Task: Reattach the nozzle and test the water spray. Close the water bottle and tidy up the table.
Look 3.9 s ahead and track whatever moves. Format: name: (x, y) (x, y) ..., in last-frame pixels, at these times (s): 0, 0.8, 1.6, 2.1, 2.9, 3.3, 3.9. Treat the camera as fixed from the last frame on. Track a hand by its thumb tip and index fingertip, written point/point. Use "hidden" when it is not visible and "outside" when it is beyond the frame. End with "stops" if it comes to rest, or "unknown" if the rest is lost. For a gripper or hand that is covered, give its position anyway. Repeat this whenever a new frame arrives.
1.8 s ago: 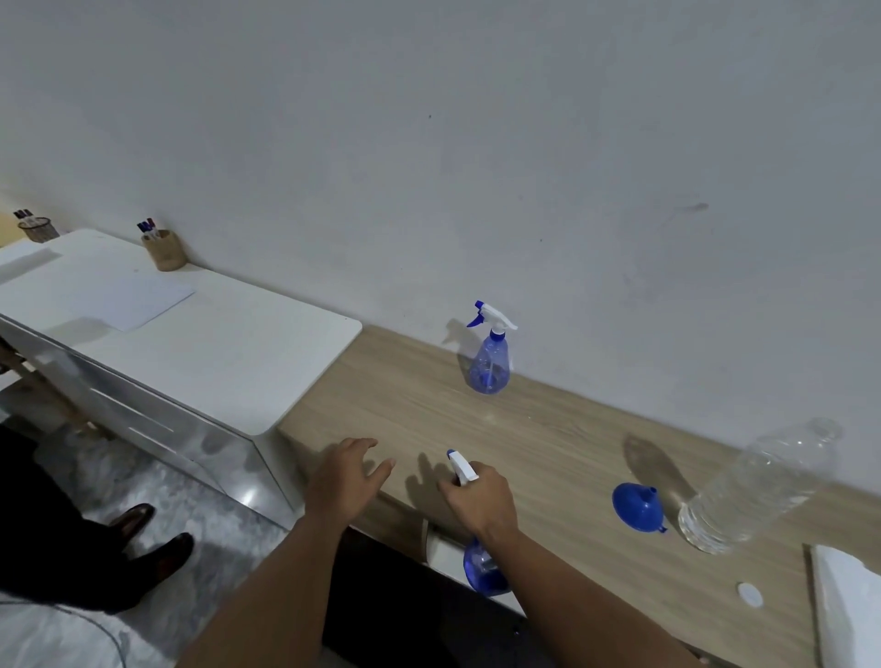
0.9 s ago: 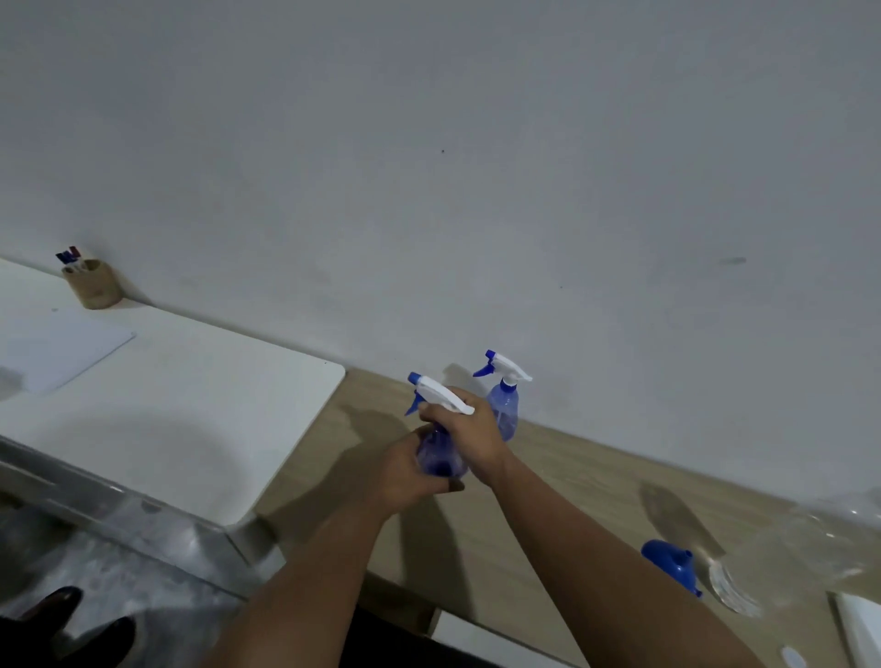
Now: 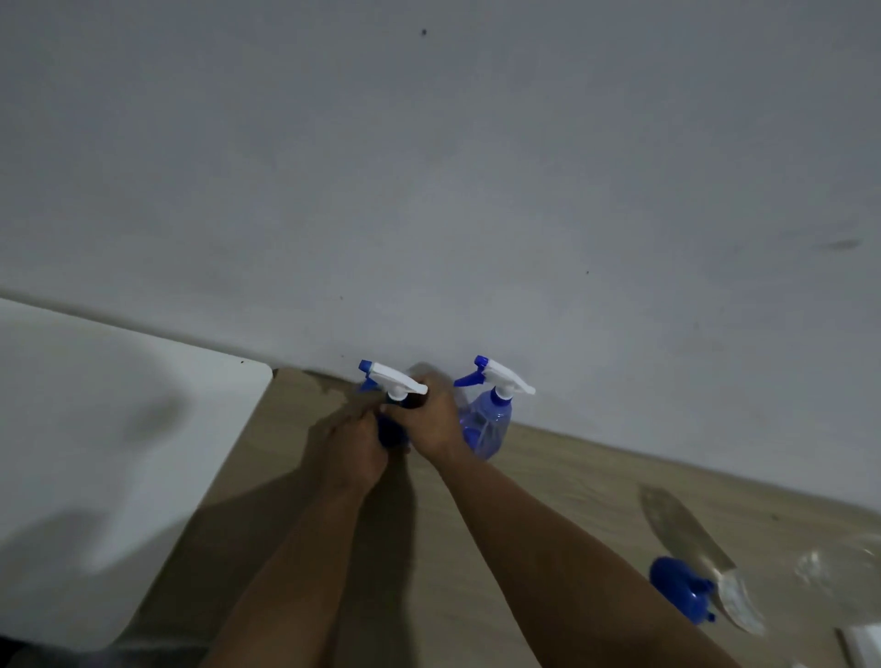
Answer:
clear plastic water bottle: (812, 581) (812, 581) (821, 569) (816, 574) (799, 575) stops
left hand: (384, 432)/(384, 417) (543, 571)/(531, 532) outside outside outside/(867, 553) outside/(861, 553) outside/(855, 551)
right hand: (386, 411)/(399, 395) (635, 603)/(630, 595) outside/(813, 666) outside outside outside outside

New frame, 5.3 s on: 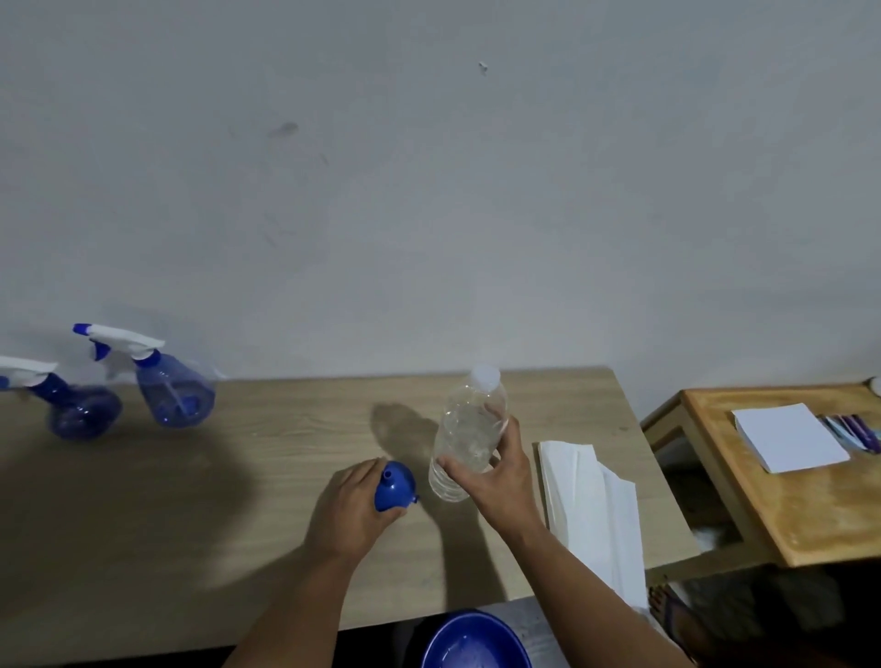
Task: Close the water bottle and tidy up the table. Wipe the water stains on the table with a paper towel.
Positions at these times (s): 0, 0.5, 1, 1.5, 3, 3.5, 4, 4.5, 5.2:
clear plastic water bottle: (469, 435) (457, 394) (426, 337) (422, 342) stops
white bottle cap: (485, 376) (471, 326) (430, 273) stops
blue funnel: (394, 486) (385, 431) (378, 392) stops
white paper towel sheet: (603, 521) (603, 521) (603, 521) (603, 521) (628, 529) (627, 524) (642, 513) (639, 485) (414, 493)
left hand: (406, 512)/(381, 460) (396, 453)/(374, 406) (382, 414)/(371, 385) (382, 416)/(351, 371) (622, 545)/(600, 510) (616, 528)/(592, 505) (637, 477)/(614, 451) (620, 448)/(622, 433) (347, 479)/(355, 465)
right hand: (438, 462)/(483, 406) (436, 412)/(466, 379) (406, 346)/(436, 322) (396, 362)/(444, 318) (635, 525)/(649, 522) (643, 521)/(647, 531) (658, 475)/(641, 481) (664, 467)/(660, 478) (445, 458)/(440, 443)

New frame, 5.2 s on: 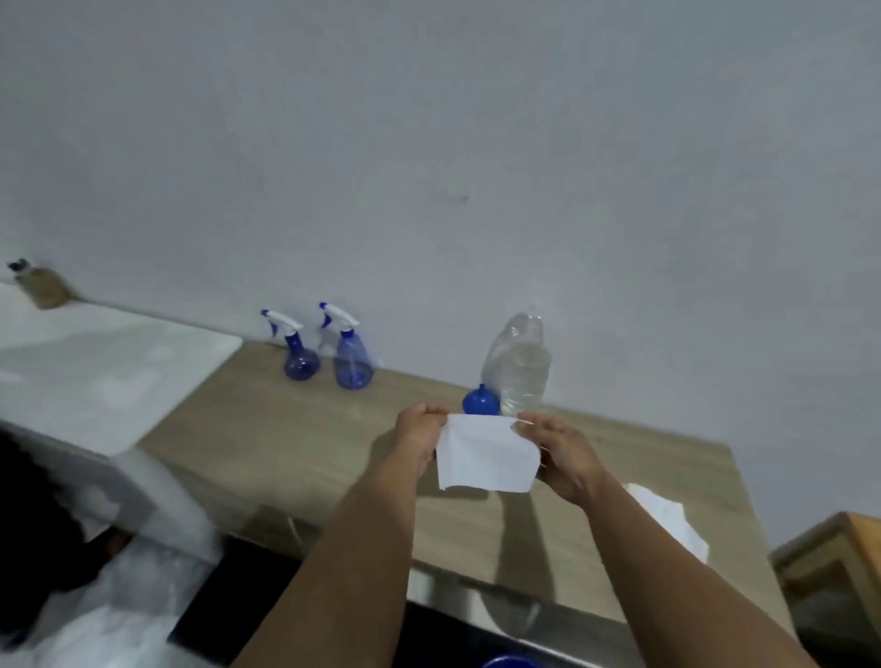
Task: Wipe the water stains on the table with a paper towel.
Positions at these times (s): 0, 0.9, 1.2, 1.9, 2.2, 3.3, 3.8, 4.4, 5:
white paper towel sheet: (487, 452) (244, 397) (240, 396) (235, 398) (241, 400) (329, 421) (401, 441) (448, 487) (393, 490)
left hand: (444, 426)/(451, 416) (223, 379)/(231, 367) (219, 379)/(228, 369) (222, 388)/(230, 372) (230, 393)/(240, 377) (317, 418)/(326, 396) (385, 438)/(393, 416) (431, 485)/(439, 454) (371, 485)/(382, 451)
right hand: (516, 431)/(516, 423) (277, 393)/(277, 382) (259, 399)/(275, 387) (232, 398)/(267, 380) (236, 402)/(274, 384) (330, 426)/(363, 406) (402, 448)/(436, 428) (448, 496)/(489, 480) (388, 501)/(431, 486)

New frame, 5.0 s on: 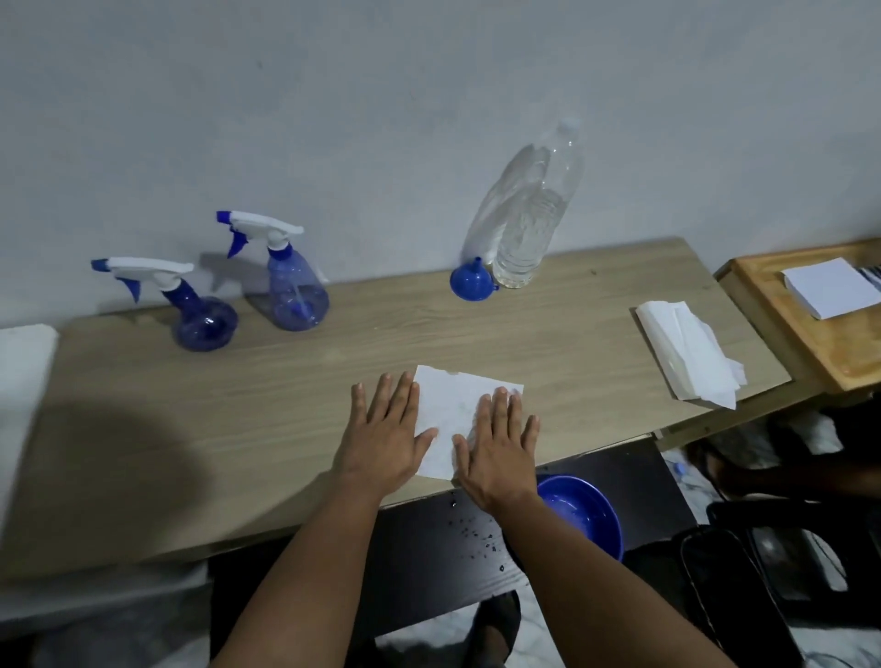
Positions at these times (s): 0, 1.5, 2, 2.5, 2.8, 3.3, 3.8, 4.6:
white paper towel sheet: (456, 420) (109, 473) (139, 516) (257, 506) (353, 477) (494, 444) (597, 421) (707, 516)
left hand: (431, 428)/(411, 385) (98, 495)/(87, 451) (114, 543)/(103, 493) (233, 528)/(220, 479) (334, 494)/(320, 448) (483, 459)/(465, 418) (590, 431)/(572, 392) (680, 458)/(698, 465)
right hand: (459, 434)/(490, 394) (102, 489)/(142, 424) (150, 529)/(179, 461) (270, 521)/(294, 456) (369, 489)/(385, 431) (515, 452)/(523, 404) (620, 427)/(629, 389) (745, 521)/(739, 523)

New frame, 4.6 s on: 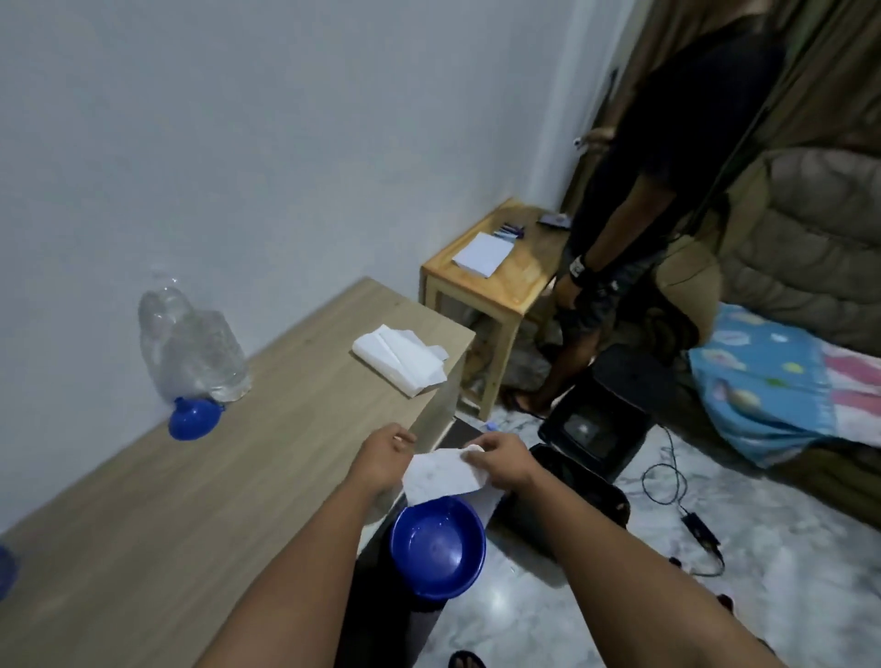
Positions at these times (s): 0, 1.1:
white paper towel sheet: (443, 475) (618, 480)
left hand: (402, 450)/(415, 446) (605, 469)/(600, 466)
right hand: (465, 459)/(469, 461) (637, 488)/(638, 484)

